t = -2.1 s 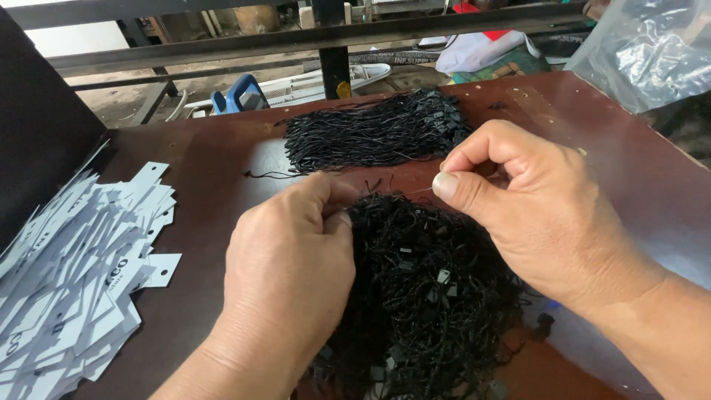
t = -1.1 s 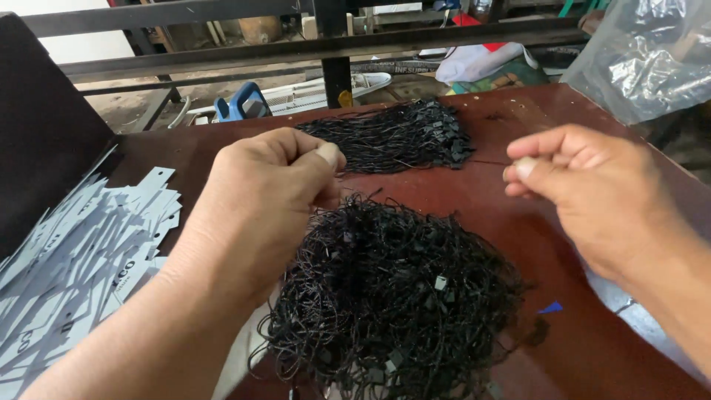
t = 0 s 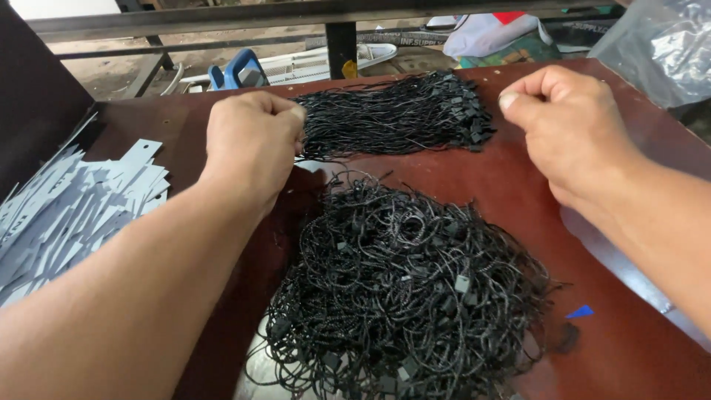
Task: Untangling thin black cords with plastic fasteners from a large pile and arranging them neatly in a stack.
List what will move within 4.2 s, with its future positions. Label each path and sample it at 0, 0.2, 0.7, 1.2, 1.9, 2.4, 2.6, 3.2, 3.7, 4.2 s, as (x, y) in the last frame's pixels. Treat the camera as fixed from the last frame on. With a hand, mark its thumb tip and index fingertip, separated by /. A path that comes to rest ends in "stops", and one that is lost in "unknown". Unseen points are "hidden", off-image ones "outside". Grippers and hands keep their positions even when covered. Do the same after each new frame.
tangled pile of black cords: (405, 289) (405, 289) (405, 289) (405, 289) (405, 289) (405, 289) (414, 291) (416, 291) (422, 295) (417, 301)
black cord with plastic fastener: (402, 106) (403, 102) (392, 91) (389, 93) hidden hidden hidden hidden hidden hidden
left hand: (295, 119)/(307, 128) (303, 116)/(306, 120) (298, 104)/(306, 109) (299, 106)/(306, 112) (283, 101)/(294, 103) (356, 185)/(361, 156) (365, 207)/(364, 184) (368, 211)/(363, 189) (362, 207)/(362, 183) (332, 198)/(340, 171)
right hand: (507, 104)/(506, 107) (500, 92)/(500, 98) (474, 80)/(475, 81) (471, 86)/(469, 86) (540, 106)/(526, 96) (481, 235)/(471, 224) (495, 218)/(489, 225) (489, 238)/(482, 236) (511, 212)/(493, 201) (493, 241)/(495, 242)

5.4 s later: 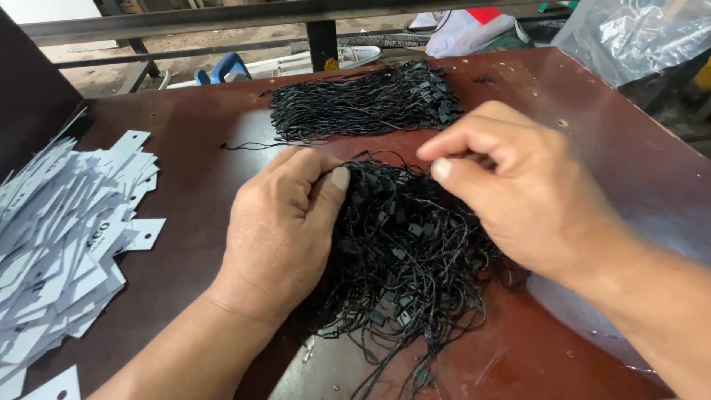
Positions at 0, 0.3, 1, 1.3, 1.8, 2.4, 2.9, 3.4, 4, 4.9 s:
black cord with plastic fastener: hidden hidden (461, 176) (446, 169) (492, 121) (420, 158) (417, 159) stops
left hand: (340, 171)/(341, 181) (348, 173)/(341, 189) (364, 166)/(343, 134) (456, 209)/(416, 124) (423, 168)/(412, 199) (319, 170)/(319, 195) (309, 165)/(313, 183) (307, 176)/(320, 173) (291, 176)/(312, 165) (306, 170)/(304, 170)
right hand: (441, 165)/(425, 161) (393, 178)/(386, 177) (489, 157)/(482, 153) (474, 171)/(468, 169) (568, 63)/(569, 66) (517, 147)/(517, 136) (516, 146)/(513, 127) (523, 140)/(518, 134) (525, 138)/(525, 135) (519, 145)/(522, 138)

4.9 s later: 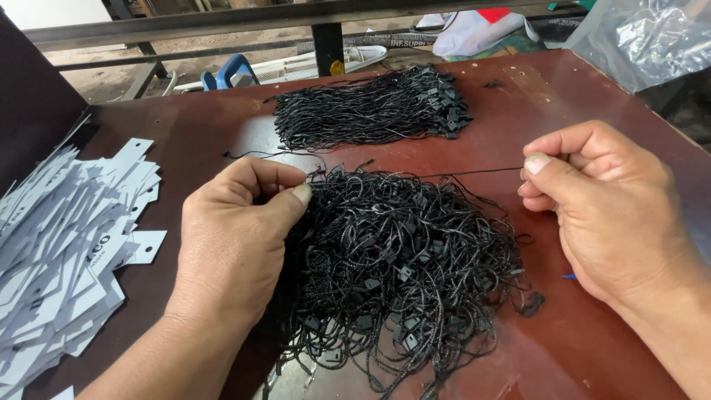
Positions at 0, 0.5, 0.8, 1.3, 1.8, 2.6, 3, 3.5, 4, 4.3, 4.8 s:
black cord with plastic fastener: (420, 176) (419, 173) (417, 174) (418, 169) (403, 133) (389, 106) (377, 76) (362, 82) hidden hidden hidden
left hand: (307, 187)/(306, 186) (301, 183)/(302, 179) (300, 181)/(302, 174) (297, 181)/(304, 172) (342, 137)/(356, 126) (283, 113)/(290, 98) (284, 82)/(290, 92) (277, 94)/(278, 99) (272, 77)/(273, 90) (268, 46)/(268, 61) (317, 114)/(314, 104)
right hand: (531, 160)/(533, 152) (535, 156)/(532, 145) (531, 156)/(534, 152) (538, 155)/(536, 146) (464, 153)/(455, 80) (502, 96)/(489, 90) (467, 65)/(475, 72) (439, 65)/(453, 67) (446, 57)/(443, 50) (422, 46)/(411, 36) (401, 84)/(402, 82)

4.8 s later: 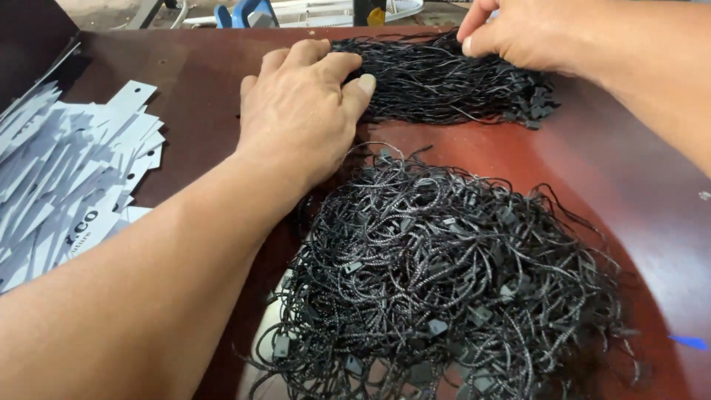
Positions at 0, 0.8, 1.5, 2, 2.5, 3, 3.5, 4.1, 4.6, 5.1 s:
left hand: (367, 78)/(361, 63) (365, 92)/(356, 76) (359, 92)/(357, 74) (356, 92)/(356, 73) (353, 93)/(355, 74) (356, 96)/(356, 74) (352, 91)/(351, 64) (333, 50)/(337, 48) (358, 133)/(361, 98) (400, 61)/(406, 42)
right hand: (467, 48)/(467, 46) (490, 28)/(480, 25) unknown

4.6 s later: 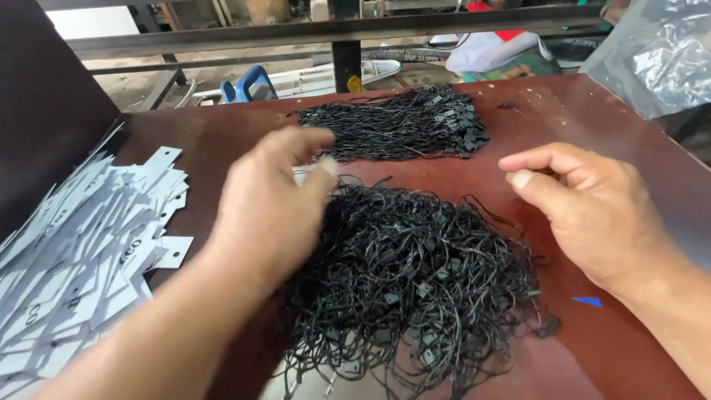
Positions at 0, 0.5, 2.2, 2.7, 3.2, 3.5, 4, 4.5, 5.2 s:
left hand: (329, 164)/(332, 141) (361, 115)/(366, 102) unknown
right hand: (516, 179)/(503, 169) (501, 191)/(485, 185) unknown

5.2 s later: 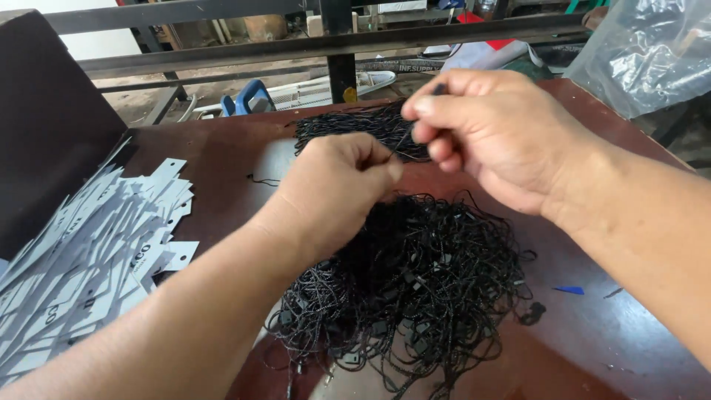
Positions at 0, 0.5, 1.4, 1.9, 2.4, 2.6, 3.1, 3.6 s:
tangled pile of black cords: (398, 287) (397, 282) (405, 279) (409, 277) (395, 273) (413, 274) (409, 282) (405, 283)
black cord with plastic fastener: hidden hidden (464, 191) (445, 174) (424, 162) (425, 180) (424, 182) hidden
left hand: (396, 172)/(398, 185) (367, 174)/(370, 188) (354, 200)/(345, 210) (354, 188)/(343, 199) (349, 135)/(350, 158) (350, 199)/(343, 210) (352, 204)/(350, 213) (340, 188)/(341, 203)
right hand: (415, 109)/(411, 115) (513, 124)/(506, 125) (486, 182)/(471, 189) (484, 186)/(470, 187) (487, 183)/(472, 184) (488, 181)/(470, 181) (489, 180)/(473, 178) (471, 197)/(457, 195)

